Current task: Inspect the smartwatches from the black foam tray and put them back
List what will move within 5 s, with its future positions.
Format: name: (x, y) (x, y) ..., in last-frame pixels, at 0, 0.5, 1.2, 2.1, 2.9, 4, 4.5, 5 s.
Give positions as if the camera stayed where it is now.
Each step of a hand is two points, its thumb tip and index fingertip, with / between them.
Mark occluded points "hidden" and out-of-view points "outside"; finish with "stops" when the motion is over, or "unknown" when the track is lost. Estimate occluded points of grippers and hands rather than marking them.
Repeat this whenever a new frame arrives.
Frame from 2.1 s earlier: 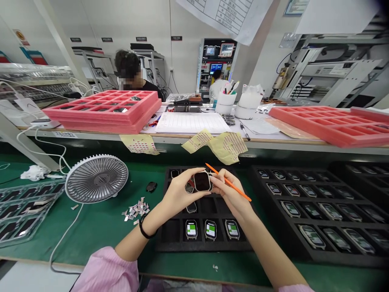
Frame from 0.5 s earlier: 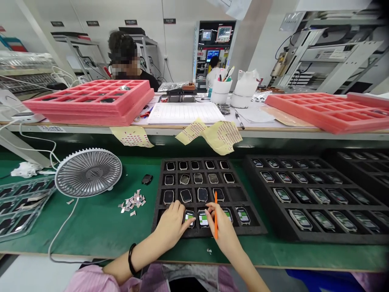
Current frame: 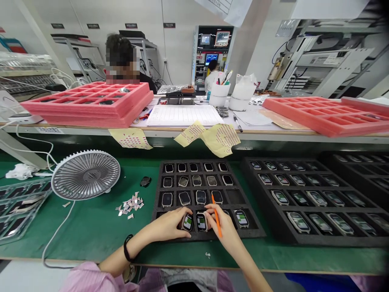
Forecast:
orange stick tool: (216, 215) (214, 214) (206, 178) (208, 183) stops
square silver smartwatch: (188, 221) (187, 219) (183, 183) stops
square silver smartwatch: (202, 221) (204, 218) (195, 180) (196, 184) stops
left hand: (190, 238)/(193, 217) (186, 229)/(192, 211) (182, 180)/(184, 177) (185, 182)/(184, 177) (183, 181)/(185, 177) (186, 183)/(186, 176) (184, 181)/(186, 177) (187, 186)/(185, 176)
right hand: (205, 212)/(204, 210) (206, 207)/(201, 211) (196, 185)/(195, 175) (199, 185)/(197, 179) (199, 184)/(197, 180) (199, 185)/(198, 177) (199, 184)/(199, 179) (197, 189)/(198, 177)

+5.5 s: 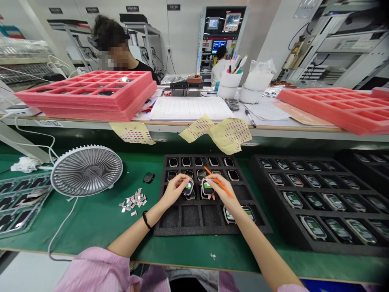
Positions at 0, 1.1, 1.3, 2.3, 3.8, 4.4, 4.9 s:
square silver smartwatch: (188, 187) (188, 185) (190, 182) (188, 183) (190, 179) (185, 184) (191, 181)
left hand: (190, 179)/(190, 181) (189, 178)/(192, 180) (190, 180)/(192, 175) (191, 181)/(191, 177) (193, 184)/(191, 172) (190, 179)/(189, 180) (195, 189)/(194, 174)
right hand: (207, 180)/(206, 181) (208, 179)/(205, 179) (206, 181)/(205, 177) (206, 182)/(204, 177) (202, 188)/(205, 177) (209, 177)/(209, 181) (208, 177)/(204, 176)

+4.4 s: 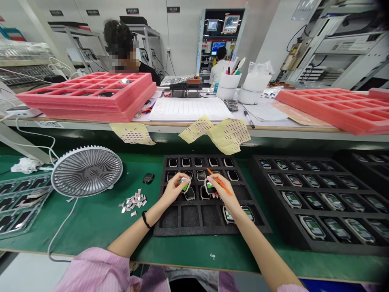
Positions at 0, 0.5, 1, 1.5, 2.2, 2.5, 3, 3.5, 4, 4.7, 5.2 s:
orange stick tool: (219, 182) (217, 181) (209, 185) (211, 192) (209, 185) (222, 195) (222, 194) (225, 197) (221, 198) (215, 188) (214, 187)
square silver smartwatch: (185, 184) (191, 181) (190, 189) (191, 192) (190, 191) (187, 187) (187, 187) (188, 189) (188, 190) (191, 191) (195, 189)
square silver smartwatch: (210, 187) (205, 184) (197, 187) (199, 191) (199, 190) (195, 185) (195, 185) (196, 186) (196, 188) (198, 187) (210, 186)
left hand: (190, 179)/(189, 180) (195, 189)/(194, 174) (191, 192)/(198, 180) (195, 197)/(201, 182) (194, 195)/(199, 181) (190, 192)/(194, 176) (190, 192)/(194, 176) (191, 193)/(196, 177) (192, 194)/(196, 178) (196, 195)/(197, 180) (200, 199)/(194, 181)
right hand: (208, 178)/(209, 181) (207, 177)/(204, 177) (199, 189)/(195, 178) (199, 192)/(194, 182) (202, 186)/(197, 179) (223, 185)/(207, 193) (222, 184)/(208, 197) (223, 185)/(209, 200) (219, 185)/(207, 202) (200, 189)/(208, 189) (202, 185)/(210, 188)

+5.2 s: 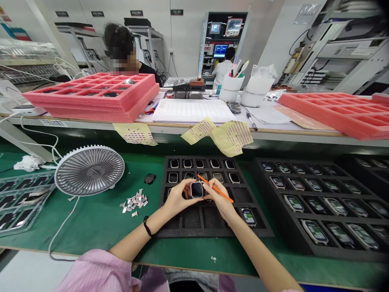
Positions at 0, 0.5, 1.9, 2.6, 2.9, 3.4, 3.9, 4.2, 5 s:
orange stick tool: (216, 188) (241, 190) (262, 213) (219, 176) (218, 179) (219, 181) stops
square silver smartwatch: (197, 190) (179, 202) (171, 218) stops
square silver smartwatch: (212, 188) (225, 187) (242, 194) stops
square silver smartwatch: (231, 219) (231, 219) (238, 219) (192, 182) stops
square silver smartwatch: (249, 217) hidden (254, 219) (205, 177) (204, 179) (204, 182) stops
left hand: (201, 200)/(195, 182) (184, 208)/(182, 193) (234, 208)/(238, 208) (192, 177)/(195, 174) (192, 179)/(195, 176) (194, 182)/(196, 176) (196, 184)/(196, 176) (193, 181)/(195, 175) (193, 180)/(195, 175)
right hand: (204, 186)/(212, 190) (227, 184)/(237, 192) (251, 206)/(243, 206) (208, 179)/(205, 170) (206, 185)/(204, 174) (207, 181)/(204, 175) (207, 181)/(204, 175) (206, 182)/(205, 176) (210, 179)/(205, 176)

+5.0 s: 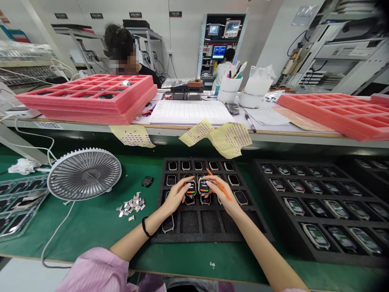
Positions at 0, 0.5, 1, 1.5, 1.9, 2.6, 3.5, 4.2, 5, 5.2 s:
left hand: (191, 184)/(194, 177) (194, 188)/(193, 175) (191, 184)/(192, 175) (191, 184)/(193, 176) (195, 190)/(193, 176) (191, 184)/(195, 184) stops

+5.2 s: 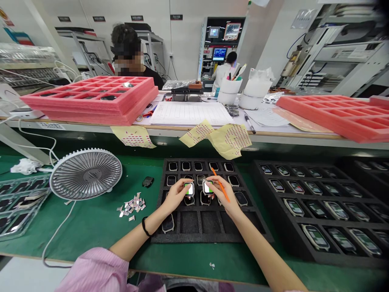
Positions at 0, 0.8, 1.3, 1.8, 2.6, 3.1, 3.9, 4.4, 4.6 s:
orange stick tool: (221, 185) (220, 185) (220, 184) (221, 183) (214, 187) (212, 191) (213, 195) (216, 190) (232, 195)
square silver smartwatch: (189, 189) (188, 191) (190, 187) (190, 188) (197, 192) (194, 195) stops
square silver smartwatch: (208, 187) (208, 189) (206, 186) (209, 187) (202, 189) (201, 193) stops
left hand: (192, 185)/(193, 182) (192, 184)/(193, 185) (191, 185)/(193, 177) (192, 185)/(193, 178) (199, 198)/(199, 183) (199, 200)/(198, 187) (198, 201)/(202, 187) (197, 201)/(200, 185) (196, 201)/(199, 186)
right hand: (206, 184)/(206, 181) (206, 183)/(206, 182) (207, 183)/(205, 179) (210, 180)/(207, 181) (202, 186)/(198, 182) (201, 195)/(194, 184) (200, 200)/(194, 188) (213, 184)/(203, 177) (234, 184)/(215, 194)

